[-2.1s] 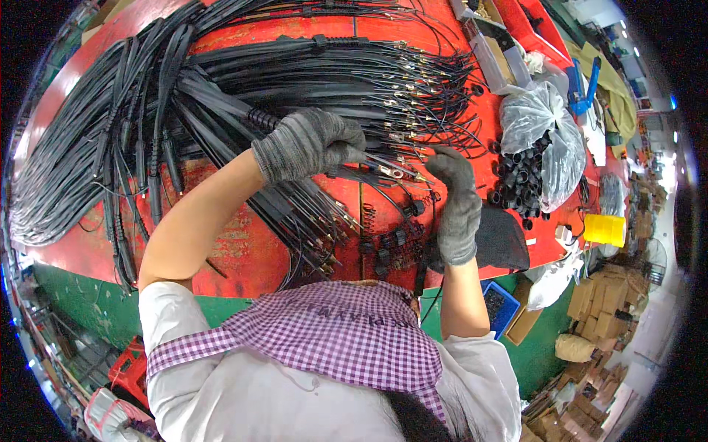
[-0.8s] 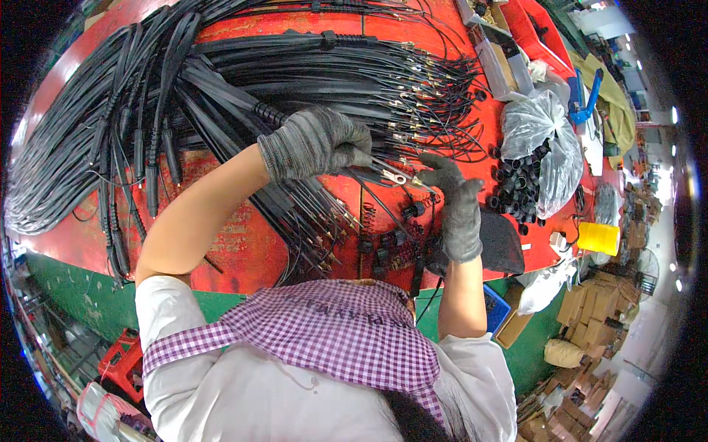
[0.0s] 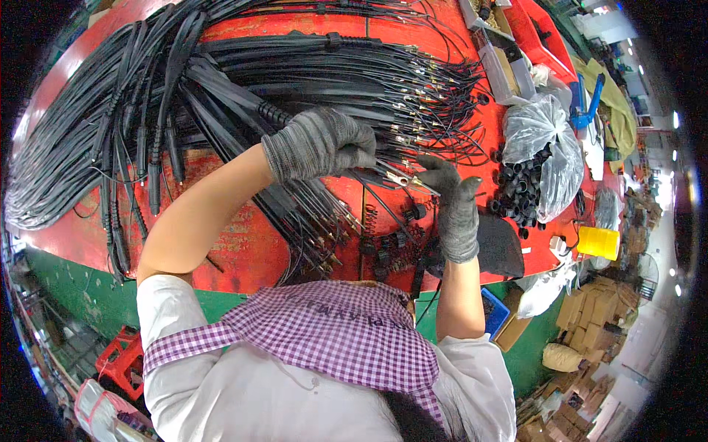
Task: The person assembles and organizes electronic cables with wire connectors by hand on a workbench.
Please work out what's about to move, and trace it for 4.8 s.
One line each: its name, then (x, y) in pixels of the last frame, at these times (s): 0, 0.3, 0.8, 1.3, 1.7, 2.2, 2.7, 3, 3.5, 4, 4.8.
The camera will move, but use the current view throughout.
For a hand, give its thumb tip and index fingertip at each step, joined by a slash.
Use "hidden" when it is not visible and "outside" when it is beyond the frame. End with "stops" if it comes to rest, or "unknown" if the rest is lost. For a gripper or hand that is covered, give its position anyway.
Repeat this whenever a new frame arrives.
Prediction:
black sleeved cable with metal terminals: (272, 114) (272, 114) (273, 113) (272, 113) (272, 114) (271, 113) (273, 113) (268, 112) (256, 116) (141, 128) (129, 187)
small brass nut: (416, 180) (415, 181) (415, 179) (413, 179) (413, 180) (412, 178) (412, 178) (411, 177) (390, 204) (275, 199) (122, 174)
left hand: (370, 166)/(366, 156) (368, 164)/(363, 155) (370, 164)/(363, 155) (370, 165)/(363, 155) (369, 166)/(364, 154) (368, 165)/(363, 157) (370, 166)/(364, 156) (367, 165)/(359, 156) (334, 189)/(364, 150) (201, 185)/(184, 149) (108, 174)/(91, 152)
right hand: (470, 185)/(429, 160) (484, 183)/(424, 156) (486, 181)/(425, 156) (483, 178)/(419, 156) (485, 180)/(417, 158) (480, 178)/(411, 161) (485, 180)/(415, 162) (423, 167)/(419, 152) (379, 193)/(357, 182) (236, 197)/(221, 187) (145, 171)/(162, 194)

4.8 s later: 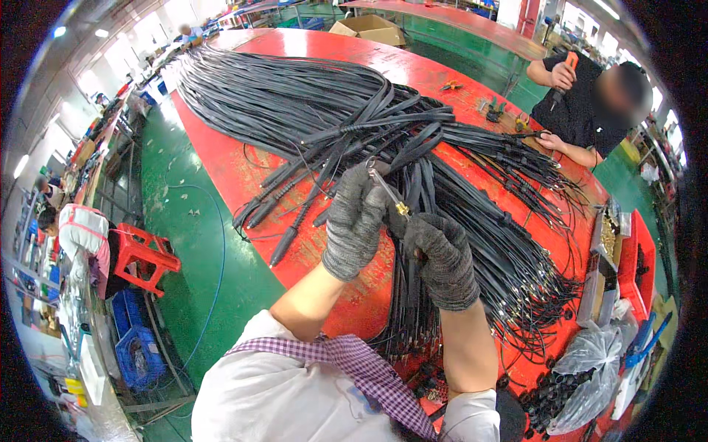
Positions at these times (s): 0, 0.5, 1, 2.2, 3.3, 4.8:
black sleeved cable with metal terminals: (394, 215) (402, 217) (422, 220) (489, 221) (481, 191) hidden
small brass nut: (402, 208) (406, 204) (432, 208) hidden hidden hidden
left hand: (383, 193)/(379, 169) (385, 196)/(390, 176) (400, 213)/(425, 196) (509, 285)/(501, 275) (536, 207)/(538, 199) (439, 284)/(453, 275)
right hand: (422, 224)/(408, 238) (420, 223)/(413, 243) (436, 234)/(425, 224) (568, 261)/(529, 265) (590, 281)/(595, 271) (461, 315)/(454, 309)

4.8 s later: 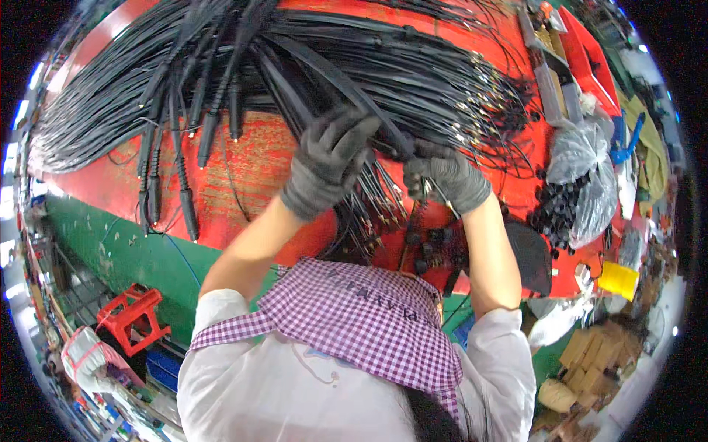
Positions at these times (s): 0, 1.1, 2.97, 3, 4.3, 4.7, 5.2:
black sleeved cable with metal terminals: (354, 97) (359, 90) (463, 69) (459, 68) (450, 86) (445, 80) (464, 83)
black spiral strain-relief connector: hidden (461, 211) (551, 243) (551, 243) (547, 233) (553, 241) (542, 237)
left hand: (362, 143)/(372, 123) (437, 168)/(434, 157) (516, 147)/(530, 143) (514, 146)/(527, 139) (529, 154)/(536, 149) (526, 151)/(536, 144) (539, 166)/(544, 158)
right hand: (413, 165)/(401, 160) (469, 224)/(468, 203) (547, 257)/(556, 244) (547, 254)/(556, 242) (542, 251)/(540, 227) (557, 252)/(538, 233) (540, 251)/(532, 236)

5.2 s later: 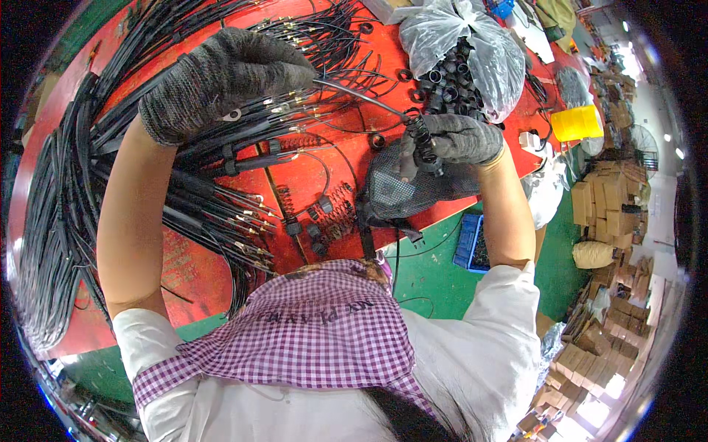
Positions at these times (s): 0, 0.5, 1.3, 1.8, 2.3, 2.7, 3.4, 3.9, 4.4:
black sleeved cable with metal terminals: (124, 133) (125, 144) (154, 140) (154, 158) (159, 150) (150, 149) (152, 150) stops
black spiral strain-relief connector: (423, 141) (384, 150) (356, 147) (326, 134) (319, 155) (316, 145) (289, 146) (293, 142) (276, 156)
left hand: (286, 93)/(305, 74) (290, 99)/(298, 88) (302, 136)/(311, 112) (252, 173)/(258, 152) (254, 164)/(254, 149) (249, 142)/(249, 136) (255, 162)/(261, 144) (253, 148)/(257, 144) (251, 159)/(258, 145)
right hand: (429, 158)/(411, 148) (402, 163)/(381, 158) (367, 159)/(346, 148) (341, 149)/(335, 127) (330, 168)/(331, 150) (327, 159)/(329, 139) (308, 167)/(311, 142) (310, 152)/(308, 129) (280, 171)/(284, 171)

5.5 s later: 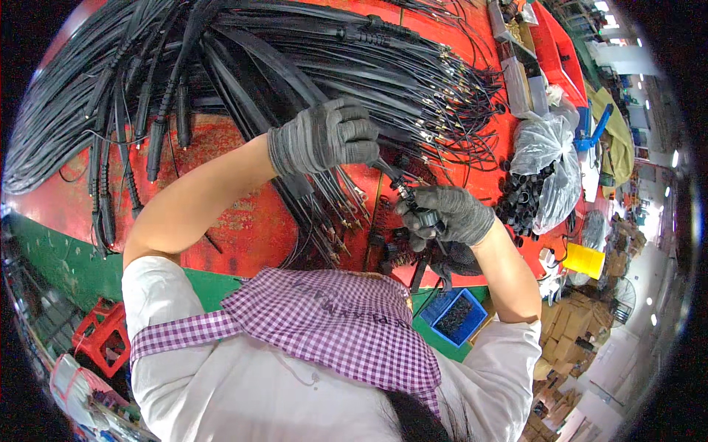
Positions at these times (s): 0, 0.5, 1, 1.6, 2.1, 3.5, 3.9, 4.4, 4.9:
black sleeved cable with metal terminals: (297, 83) (291, 82) (279, 76) (295, 85) (292, 83) (263, 65) (273, 67) (258, 53) (249, 43)
black spiral strain-relief connector: (414, 204) (409, 181) (405, 178) (393, 178) (381, 155) (363, 163) (352, 138) (333, 126) (332, 117)
left hand: (355, 157)/(373, 146) (361, 157)/(369, 146) (371, 159)/(369, 147) (363, 159)/(366, 157) (367, 151)/(376, 138) (336, 136)/(338, 122) (332, 136)/(339, 127) (315, 113)/(330, 101) (303, 84)/(322, 73)
right hand: (423, 194)/(400, 211) (410, 193)/(425, 179) (404, 191)/(423, 180) (392, 193)/(390, 193) (373, 168)/(391, 155) (360, 137)/(348, 157) (351, 156)/(360, 138) (340, 113)/(331, 130) (325, 69)/(308, 102)

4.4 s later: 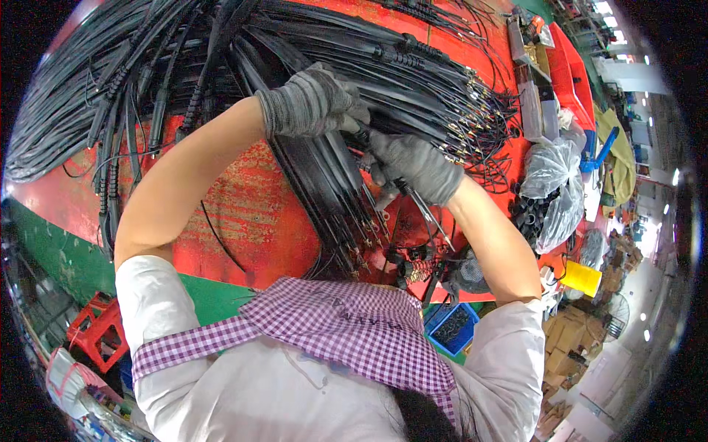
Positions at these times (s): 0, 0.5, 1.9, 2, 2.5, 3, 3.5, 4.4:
black sleeved cable with metal terminals: (290, 61) (282, 50) (324, 75) (329, 73) (347, 75) (331, 73) (326, 75) (320, 86)
black spiral strain-relief connector: (373, 151) (375, 143) (389, 118) stops
left hand: (346, 130)/(361, 119) (335, 99)/(355, 90) (420, 188)/(423, 173) (433, 198)/(428, 183) (448, 175)/(441, 170) (434, 180)/(430, 173) (437, 188)/(435, 180) (418, 187)/(421, 181)
right hand: (378, 137)/(364, 151) (366, 90)/(344, 121) (484, 227)/(480, 217) (488, 234)/(485, 226) (477, 231)/(483, 218) (445, 208)/(447, 192) (444, 195)/(450, 186) (442, 209)/(463, 192)

